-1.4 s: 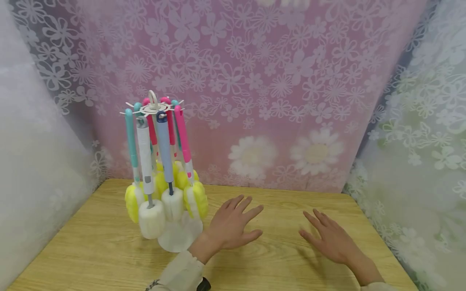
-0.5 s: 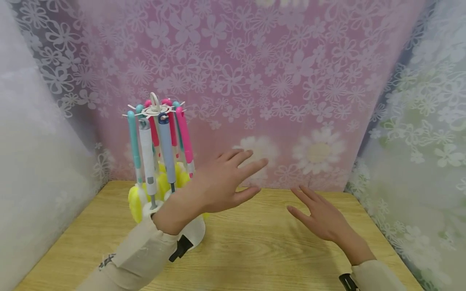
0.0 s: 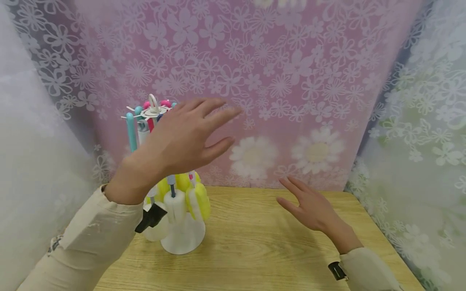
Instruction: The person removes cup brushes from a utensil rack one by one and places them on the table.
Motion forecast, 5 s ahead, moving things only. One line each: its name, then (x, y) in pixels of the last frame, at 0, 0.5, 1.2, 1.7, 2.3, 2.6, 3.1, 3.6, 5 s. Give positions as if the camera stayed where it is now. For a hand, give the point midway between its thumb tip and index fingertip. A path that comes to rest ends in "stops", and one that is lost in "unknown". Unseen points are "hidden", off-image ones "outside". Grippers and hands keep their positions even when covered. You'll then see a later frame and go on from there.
pink-handled yellow sponge brush: (193, 179) (193, 179) (193, 179) (193, 179) (184, 166) (185, 165) (203, 163) (231, 204) (226, 239)
left hand: (241, 127) (199, 103) (183, 119) (179, 120) (178, 122) stops
right hand: (284, 189) (279, 189) (277, 195) (246, 174) (191, 155) (189, 158) (209, 155) (236, 184) (232, 222)

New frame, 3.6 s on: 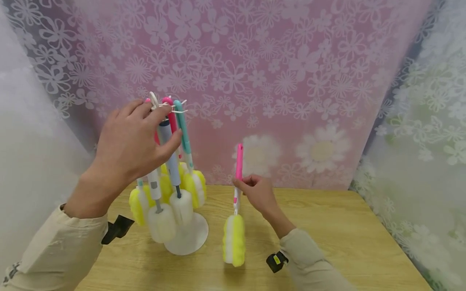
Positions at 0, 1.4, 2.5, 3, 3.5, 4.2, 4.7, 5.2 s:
pink-handled yellow sponge brush: (237, 207) (230, 241) stops
teal-handled yellow sponge brush: (189, 160) (189, 160) (189, 160) (189, 160) (190, 162) (218, 158) (255, 194) (251, 229)
right hand: (240, 184) (236, 222) (240, 197) (207, 167) (191, 152) (218, 148) (256, 175) (253, 209)

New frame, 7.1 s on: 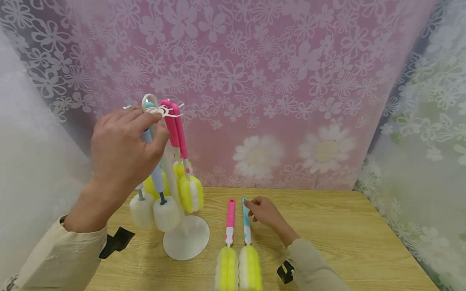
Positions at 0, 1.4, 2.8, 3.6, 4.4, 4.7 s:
pink-handled yellow sponge brush: (186, 163) (184, 165) (230, 165) (275, 215) (267, 239) (267, 241)
left hand: (167, 118) (154, 123) (163, 126) (162, 120) stops
right hand: (250, 205) (189, 159) (233, 151) (279, 193) (270, 221) (267, 223)

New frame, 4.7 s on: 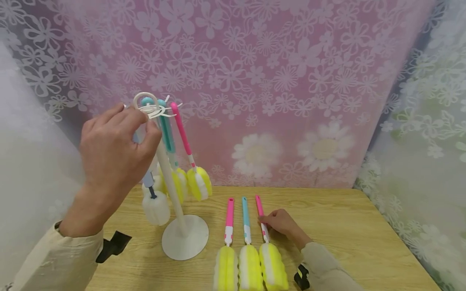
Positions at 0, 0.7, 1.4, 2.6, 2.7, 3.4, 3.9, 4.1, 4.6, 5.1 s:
pink-handled yellow sponge brush: (189, 156) (189, 156) (189, 156) (185, 168) (185, 168) (199, 164) (277, 181) (297, 206) (298, 233) (289, 240)
right hand: (266, 222) (274, 209) (260, 194) (191, 157) (191, 157) (208, 152) (283, 163) (298, 182) (297, 215) (293, 223)

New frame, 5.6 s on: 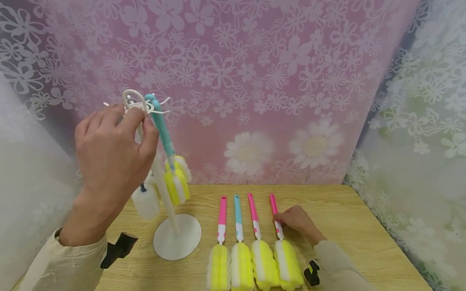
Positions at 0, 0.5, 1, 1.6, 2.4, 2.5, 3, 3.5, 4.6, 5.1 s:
teal-handled yellow sponge brush: (170, 158) (170, 158) (170, 158) (170, 158) (170, 158) (170, 158) (166, 162) (171, 166) (306, 168) (316, 219)
right hand: (282, 221) (278, 222) (284, 215) (270, 189) (193, 158) (185, 155) (173, 151) (178, 154) (307, 157) (312, 195)

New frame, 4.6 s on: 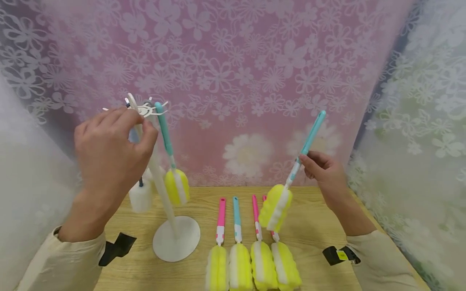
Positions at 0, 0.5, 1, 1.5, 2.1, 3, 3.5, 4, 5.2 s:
teal-handled yellow sponge brush: (295, 171) (308, 219) (301, 233) (293, 234) (286, 230) stops
teal-handled yellow sponge brush: (171, 158) (171, 158) (171, 158) (171, 158) (171, 158) (171, 158) (171, 158) (160, 171) (184, 166)
right hand: (303, 159) (308, 196) (300, 216) (296, 223) (298, 213) (250, 191) (198, 171) (171, 160) (194, 156)

